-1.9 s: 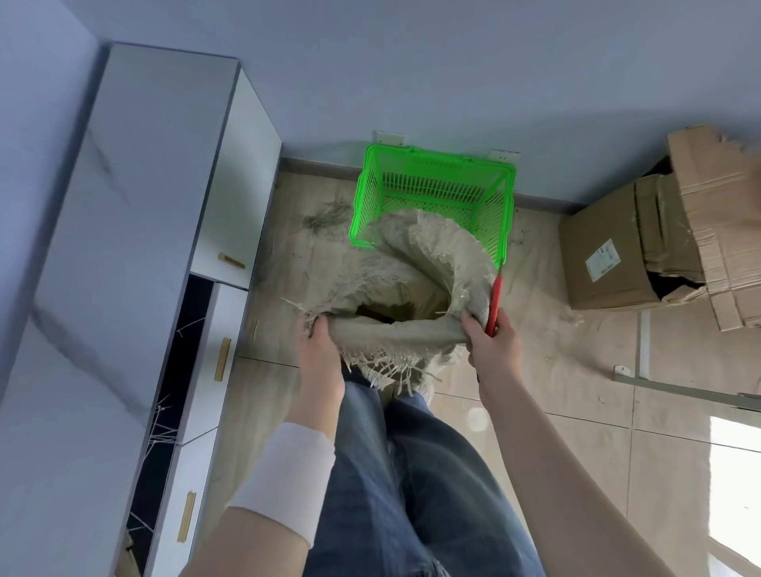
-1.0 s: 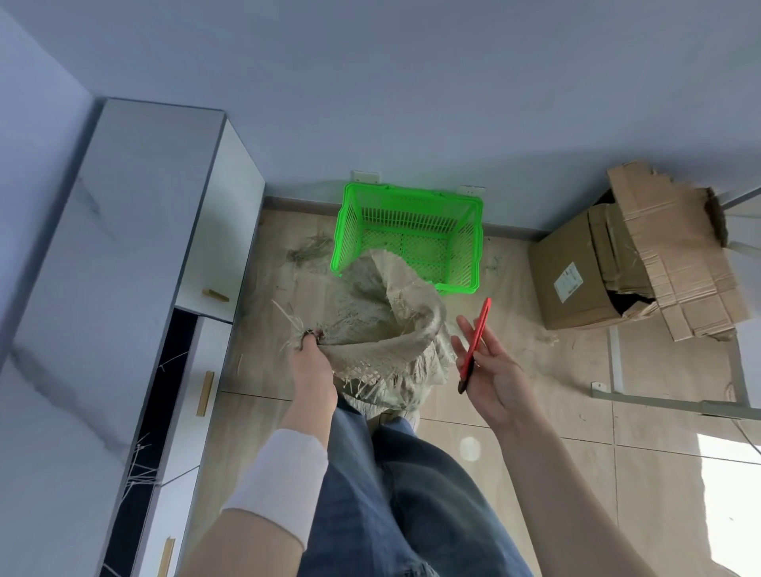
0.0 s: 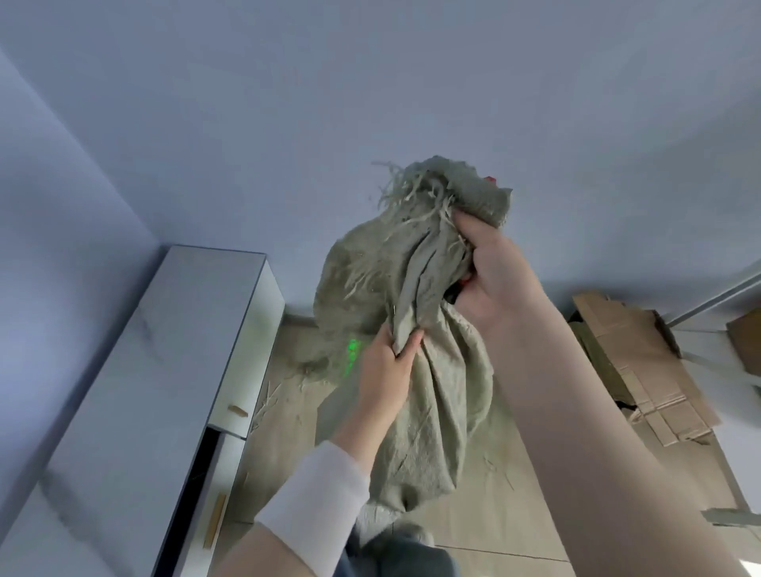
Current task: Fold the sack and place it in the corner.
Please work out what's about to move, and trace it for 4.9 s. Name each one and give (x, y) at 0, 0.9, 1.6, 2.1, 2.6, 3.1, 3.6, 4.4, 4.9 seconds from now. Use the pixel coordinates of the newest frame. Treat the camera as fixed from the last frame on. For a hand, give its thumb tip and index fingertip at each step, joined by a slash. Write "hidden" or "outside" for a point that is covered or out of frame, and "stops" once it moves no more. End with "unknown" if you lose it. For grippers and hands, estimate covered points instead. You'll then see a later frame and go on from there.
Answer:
gray-green woven sack: (410, 327) (382, 336) (426, 342) (462, 316) (439, 284) (422, 323) (411, 336) (410, 327) (413, 343)
red utility knife: hidden hidden hidden hidden (483, 230) (469, 279) (452, 298) (450, 314) (453, 360)
left hand: (425, 330)/(410, 316) (420, 366)/(350, 254) (448, 256)/(457, 263) (482, 328)/(454, 287) (450, 241)/(452, 244) (414, 304)/(388, 274) (363, 339)/(355, 344) (375, 376)/(364, 361) (355, 367)/(351, 367)
right hand: (442, 208)/(418, 215) (406, 238)/(393, 247) (441, 300)/(451, 308) (477, 279)/(450, 285) (444, 257)/(479, 225) (451, 290)/(450, 293) (439, 307)/(438, 315) (434, 323)/(452, 319) (444, 368)/(455, 359)

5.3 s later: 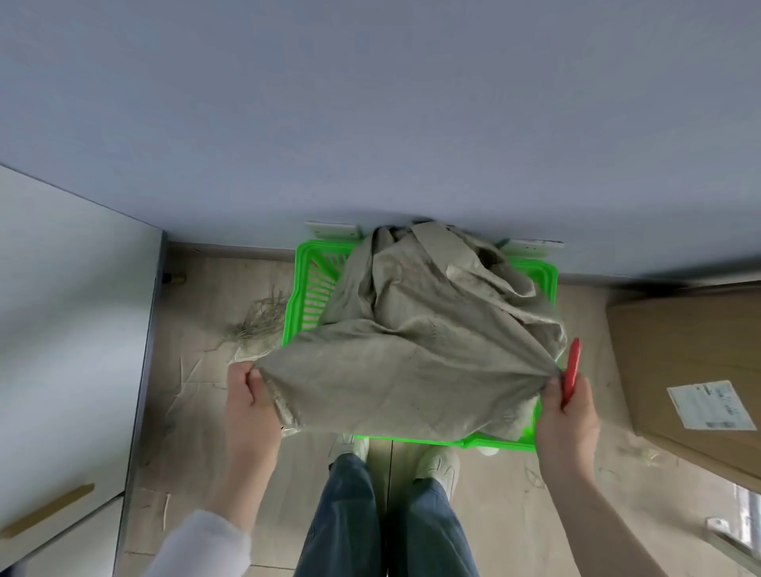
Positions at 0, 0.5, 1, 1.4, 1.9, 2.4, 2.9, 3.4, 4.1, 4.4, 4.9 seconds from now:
gray-green woven sack: (416, 339) (416, 359) (422, 335) (425, 332) (420, 336) (398, 331) (389, 340) (401, 335) (429, 400) (434, 395) (430, 382)
red utility knife: (572, 369) (587, 398) (520, 320) (504, 320) (476, 324) (408, 249) (432, 263) (446, 234) (436, 268) (441, 267) (461, 273)
left hand: (251, 371)/(267, 369) (234, 391)/(246, 385) (360, 378)/(325, 297) (365, 351)/(312, 305) (432, 355)/(416, 315) (423, 346)/(427, 346) (406, 428)/(410, 380) (426, 341)/(423, 346) (409, 302)/(422, 305) (470, 327)/(421, 281) (434, 382)/(440, 377)
right hand: (553, 376)/(546, 385) (574, 402)/(565, 409) (500, 328)/(498, 320) (498, 324)/(497, 340) (454, 323)/(478, 359) (376, 271)/(441, 227) (430, 289)/(421, 275) (428, 245)/(439, 267) (415, 285)/(433, 291) (428, 283)/(451, 290) (449, 284)/(466, 295)

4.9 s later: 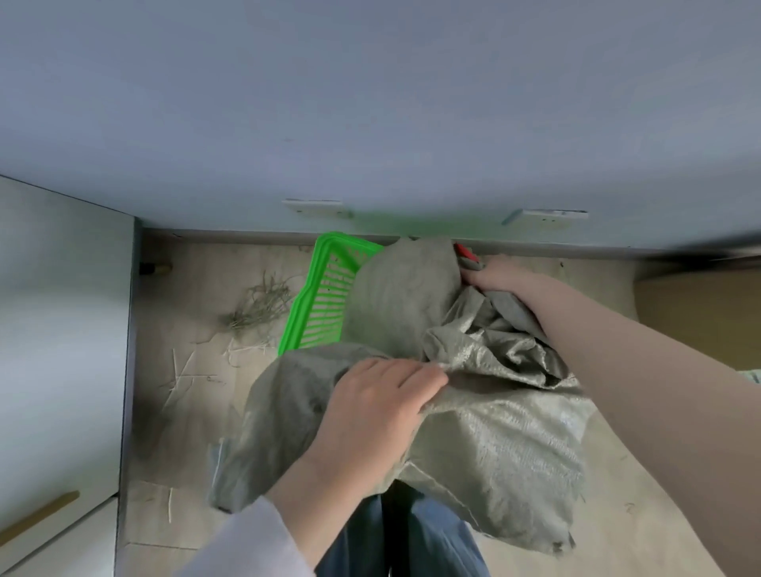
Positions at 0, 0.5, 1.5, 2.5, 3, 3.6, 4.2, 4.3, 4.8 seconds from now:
gray-green woven sack: (428, 387) (455, 494) (436, 448) (479, 424) (487, 415) (477, 390) (605, 549) (591, 530) (588, 505)
red utility knife: (466, 253) (457, 305) (619, 461) (702, 488) (652, 493) (641, 460) outside outside outside
left hand: (430, 392)/(438, 386) (424, 453)/(431, 457) (283, 438)/(311, 365) (309, 304)/(281, 269) (405, 281)/(420, 290) (456, 394)/(418, 316) (519, 491)/(616, 499) outside (491, 306)/(444, 272)
right hand: (452, 267)/(473, 278) (428, 314)/(457, 305) (594, 471)/(603, 483) (658, 474)/(625, 503) (611, 475)/(587, 507) (603, 436)/(579, 455) outside/(697, 472) (667, 524)/(623, 492) (710, 479)/(679, 460)

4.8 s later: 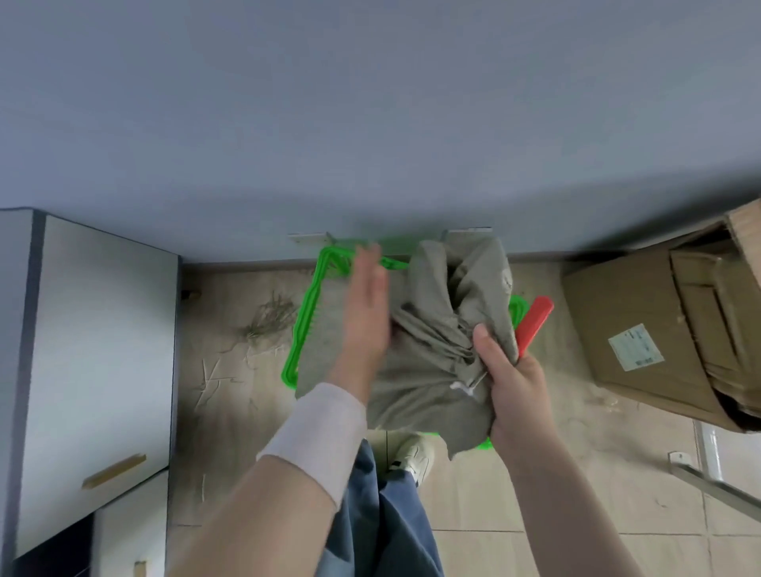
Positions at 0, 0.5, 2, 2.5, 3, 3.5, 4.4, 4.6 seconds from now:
gray-green woven sack: (422, 345) (418, 339) (415, 354) (395, 332) (453, 357) (469, 373) hidden hidden
red utility knife: (531, 326) (526, 318) (546, 323) (528, 282) outside hidden hidden hidden
left hand: (394, 276)/(379, 266) (351, 266)/(351, 266) (378, 291)/(368, 259) (460, 328)/(449, 280) (294, 223)/(316, 221) (211, 167)/(261, 154) unknown
right hand: (465, 327)/(454, 322) (455, 323)/(448, 319) (466, 321)/(458, 324) (445, 279)/(450, 287) (700, 265)/(694, 294) outside unknown

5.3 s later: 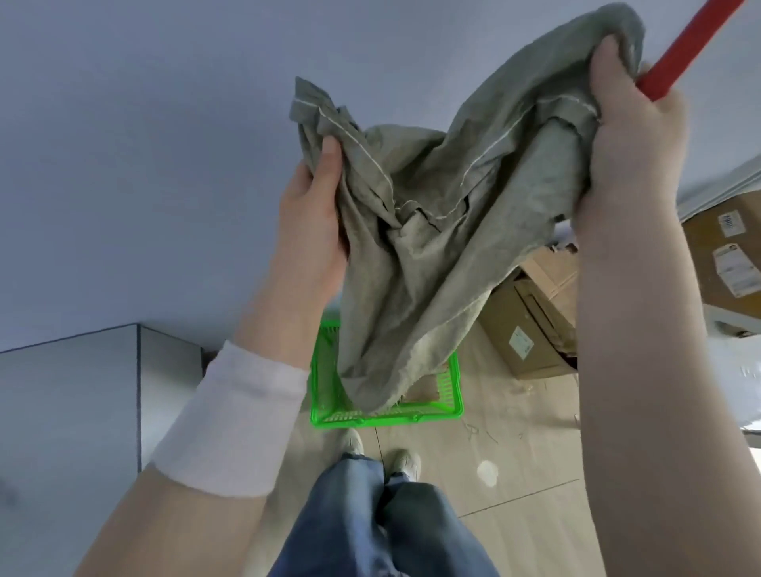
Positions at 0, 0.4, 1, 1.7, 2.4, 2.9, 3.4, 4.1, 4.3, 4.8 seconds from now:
gray-green woven sack: (440, 226) (433, 231) (421, 221) (400, 226) (408, 226) (447, 200) (425, 124) (370, 98) (354, 99) (352, 100)
red utility knife: (690, 45) (668, 49) (743, 71) (740, 16) outside outside outside outside outside outside
left hand: (334, 151)/(361, 147) (331, 149)/(333, 133) (166, 53)/(121, 37) (82, 11)/(98, 28) outside unknown
right hand: (594, 45)/(591, 84) (567, 75)/(563, 81) (686, 94)/(685, 74) (661, 59)/(680, 94) (639, 26)/(663, 43) outside outside outside outside outside

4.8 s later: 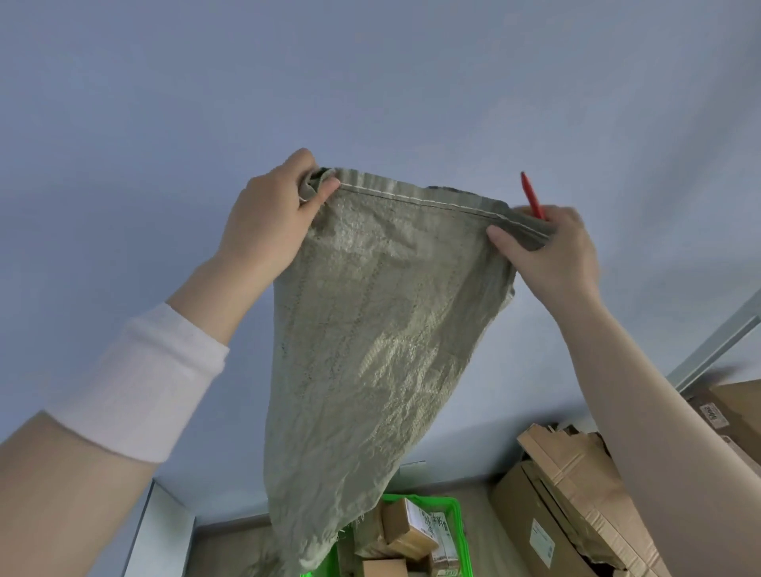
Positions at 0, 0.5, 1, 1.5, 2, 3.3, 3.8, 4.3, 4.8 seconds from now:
gray-green woven sack: (369, 339) (399, 361) (389, 357) (379, 342) (385, 370) (420, 372) (421, 379) (387, 419) (377, 442)
red utility knife: (531, 196) (468, 191) (575, 228) (527, 239) (498, 239) (536, 193) (522, 205) (452, 340) (458, 318)
left hand: (334, 173)/(311, 188) (384, 273)/(364, 274) (353, 239)/(365, 231) (321, 211)/(334, 214) (321, 241)/(318, 243) (428, 387)/(421, 331) (454, 386)/(434, 331) (394, 325)/(405, 323) (392, 353)/(385, 332)
right hand: (494, 222)/(510, 210) (426, 214)/(443, 226) (501, 257)/(558, 198) (480, 229)/(466, 236) (447, 250)/(455, 269) (473, 199)/(449, 213) (468, 201)/(448, 226) (414, 353)/(422, 326) (401, 380)/(431, 304)

